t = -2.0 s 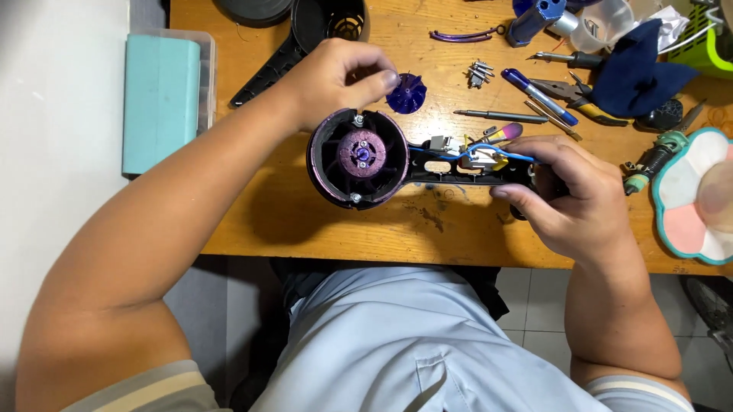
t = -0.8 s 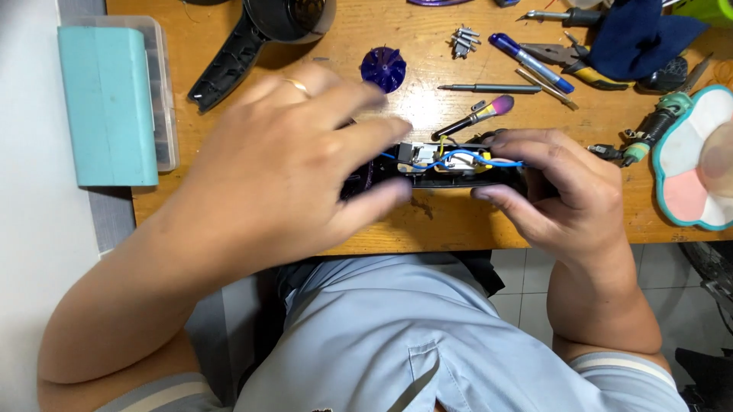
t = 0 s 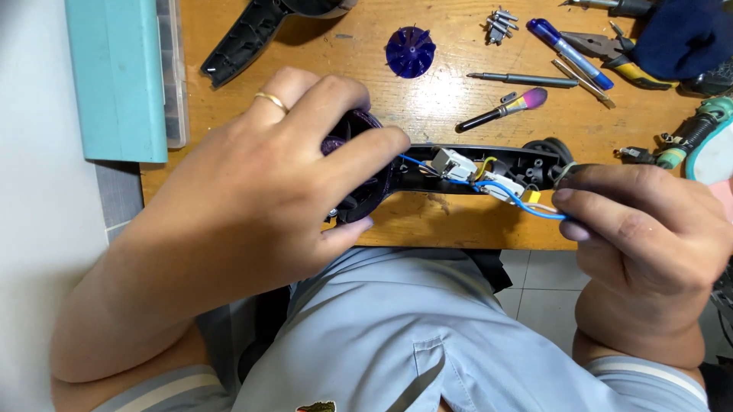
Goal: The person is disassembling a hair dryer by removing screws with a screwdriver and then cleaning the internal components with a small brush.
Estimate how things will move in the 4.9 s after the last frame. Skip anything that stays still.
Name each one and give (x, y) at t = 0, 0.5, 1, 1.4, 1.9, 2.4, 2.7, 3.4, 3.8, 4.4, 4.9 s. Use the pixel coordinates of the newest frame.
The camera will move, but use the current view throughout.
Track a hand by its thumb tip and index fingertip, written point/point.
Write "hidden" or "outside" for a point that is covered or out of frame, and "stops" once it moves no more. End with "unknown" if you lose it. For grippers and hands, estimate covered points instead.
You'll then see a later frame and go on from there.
grey and purple hair dryer body: (369, 172) (366, 169) (363, 170) (364, 170) (365, 174) (359, 174) (357, 167) (355, 161) (335, 173) (336, 173) (347, 162)
wired rocker switch assembly: (479, 176) (475, 163) hidden hidden hidden hidden hidden (495, 177) (478, 206) (491, 196) (500, 178)
left hand: (364, 209)/(389, 146) (365, 208)/(386, 153) (360, 216)/(380, 111) (368, 212)/(382, 109) (371, 211)/(385, 117) (365, 219)/(378, 116) (367, 219)/(375, 113) (376, 215)/(346, 117) (356, 233)/(311, 115) (350, 237)/(303, 124) (373, 238)/(307, 136)
right hand: (570, 218)/(559, 192) (524, 212)/(551, 146) (426, 157)/(414, 149) (399, 185)/(410, 161) (437, 169)/(437, 179) (448, 177)/(403, 164) (461, 155)/(441, 133) (476, 192)/(503, 163) (472, 249)/(490, 208) (482, 239)/(499, 208) (548, 236)/(582, 184)

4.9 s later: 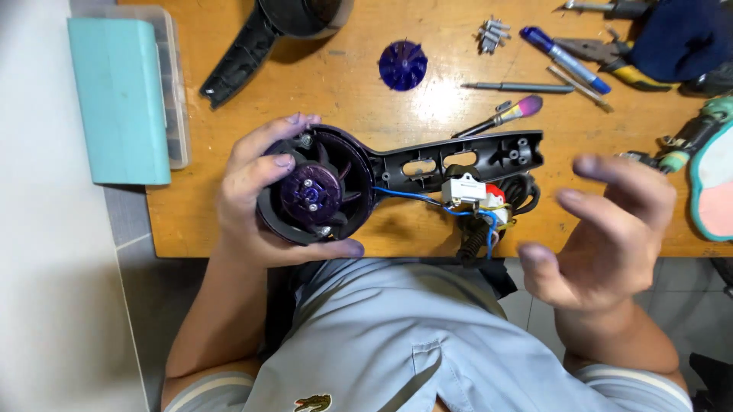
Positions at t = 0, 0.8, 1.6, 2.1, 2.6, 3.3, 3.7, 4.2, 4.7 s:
grey and purple hair dryer body: (332, 183) (296, 201) (294, 149) (293, 152) (286, 149) stops
wired rocker switch assembly: (479, 197) (432, 168) (407, 153) (403, 158) (403, 158) (404, 164) (405, 167) (397, 166) (398, 166)
bundled black power cord: (510, 204) (519, 189) (583, 139) (586, 137) (596, 145) stops
makeup brush with pink-purple bristles: (499, 118) (499, 118) (499, 118) (499, 118) (476, 127) (414, 169) (466, 220) (414, 207) (415, 207)
left hand: (360, 256)/(287, 164) (318, 241)/(254, 213) (344, 205)/(335, 214) (341, 233)/(325, 223) (401, 289)/(408, 271) (381, 175)/(387, 163) (386, 182)/(394, 162) (384, 184)/(395, 163) (388, 183)/(396, 168)
right hand: (531, 252)/(564, 199) (485, 211)/(513, 182) (564, 151)/(585, 128) (535, 171)/(589, 123) (487, 124)/(476, 114) (429, 175)/(426, 160) (450, 194)/(441, 194) (408, 186)/(400, 166) (409, 185)/(402, 168)

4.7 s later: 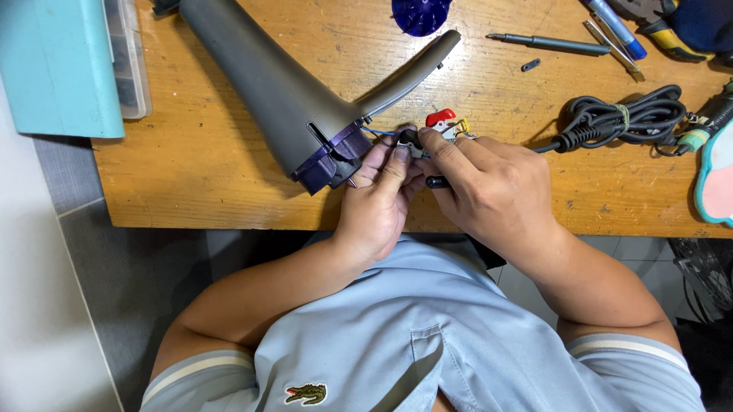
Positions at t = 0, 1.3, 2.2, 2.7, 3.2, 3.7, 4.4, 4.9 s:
right hand: (431, 156)/(425, 135) (431, 170)/(406, 125) (429, 164)/(419, 123) (430, 164)/(422, 129) (429, 163)/(425, 133) (431, 164)/(434, 142) (429, 162)/(420, 125) (427, 162)/(419, 124)

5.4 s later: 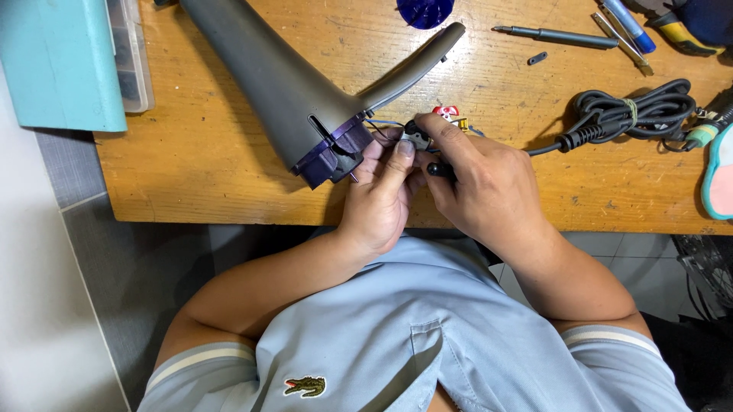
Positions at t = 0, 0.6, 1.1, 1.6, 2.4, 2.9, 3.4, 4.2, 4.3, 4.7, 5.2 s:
makeup brush with pink-purple bristles: (440, 169) (446, 163) (458, 170) (492, 138) (504, 125) (502, 125) (496, 130) (504, 118) (496, 120) (499, 123) (503, 120)
left hand: (405, 142)/(409, 132) (406, 142)/(409, 132) (407, 140)/(410, 130) (406, 154)/(406, 131) (439, 140)/(425, 118) (438, 143)/(427, 116) (442, 147)/(426, 117) (433, 155)/(425, 128) (432, 155)/(424, 129) (438, 149)/(429, 120) (441, 142)/(435, 111)
right hand: (429, 157)/(420, 117) (426, 160)/(425, 116) (435, 162)/(439, 112) (465, 144)/(461, 94) (461, 140)/(463, 110) (455, 138)/(458, 100) (456, 137)/(448, 100) (456, 137)/(469, 110) (456, 140)/(464, 101) (455, 138)/(454, 100) (461, 143)/(471, 114)

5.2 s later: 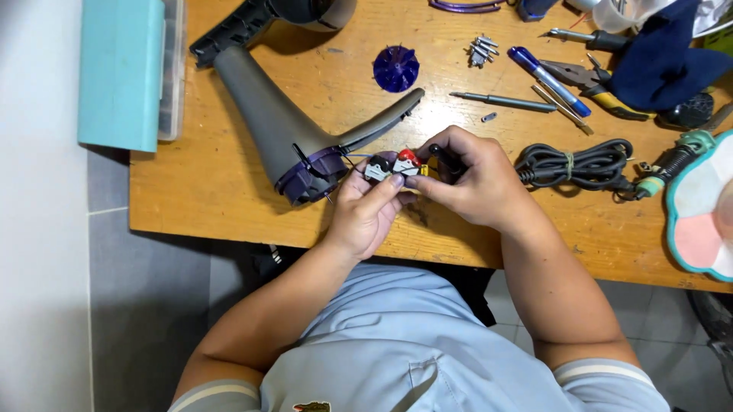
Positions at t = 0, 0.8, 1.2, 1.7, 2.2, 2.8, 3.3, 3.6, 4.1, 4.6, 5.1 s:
right hand: (415, 177)/(421, 154) (414, 175)/(420, 142) (414, 166)/(431, 143) (411, 167)/(418, 141) (412, 169)/(418, 144) (408, 168)/(407, 140) stops

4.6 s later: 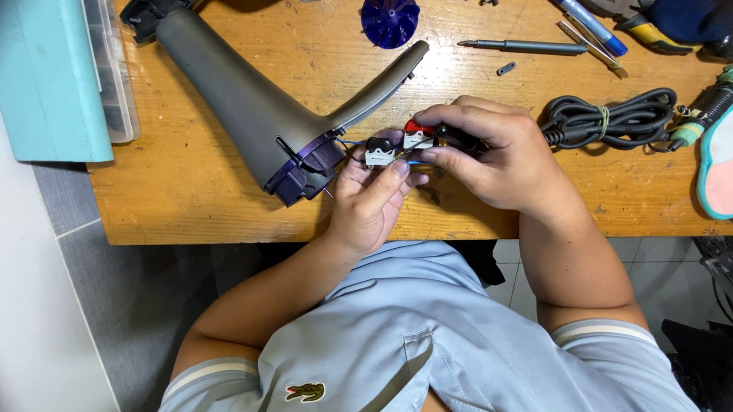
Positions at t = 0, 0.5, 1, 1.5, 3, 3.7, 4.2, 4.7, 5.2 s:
wired rocker switch assembly: (399, 144) (398, 143) (399, 145) (397, 143) (396, 137) (383, 129) (379, 142) (399, 141) (403, 137)
makeup brush with pink-purple bristles: (458, 137) (459, 136) (458, 137) (457, 135) (513, 143) (425, 162) (438, 128) (422, 151) (431, 165)
left hand: (402, 166)/(394, 142) (401, 166)/(396, 141) (401, 165)/(394, 140) (401, 165)/(396, 140) (338, 258)/(323, 221) (354, 143)/(397, 132) (364, 143)/(379, 145) (375, 157)/(379, 152) (382, 153)/(388, 148)
right hand: (420, 150)/(416, 119) (419, 150)/(416, 117) (420, 153)/(416, 114) (425, 153)/(427, 117) (516, 132)/(490, 100) (421, 153)/(423, 152) (442, 129)/(439, 114) (435, 141)/(433, 137) (426, 184)/(429, 161)

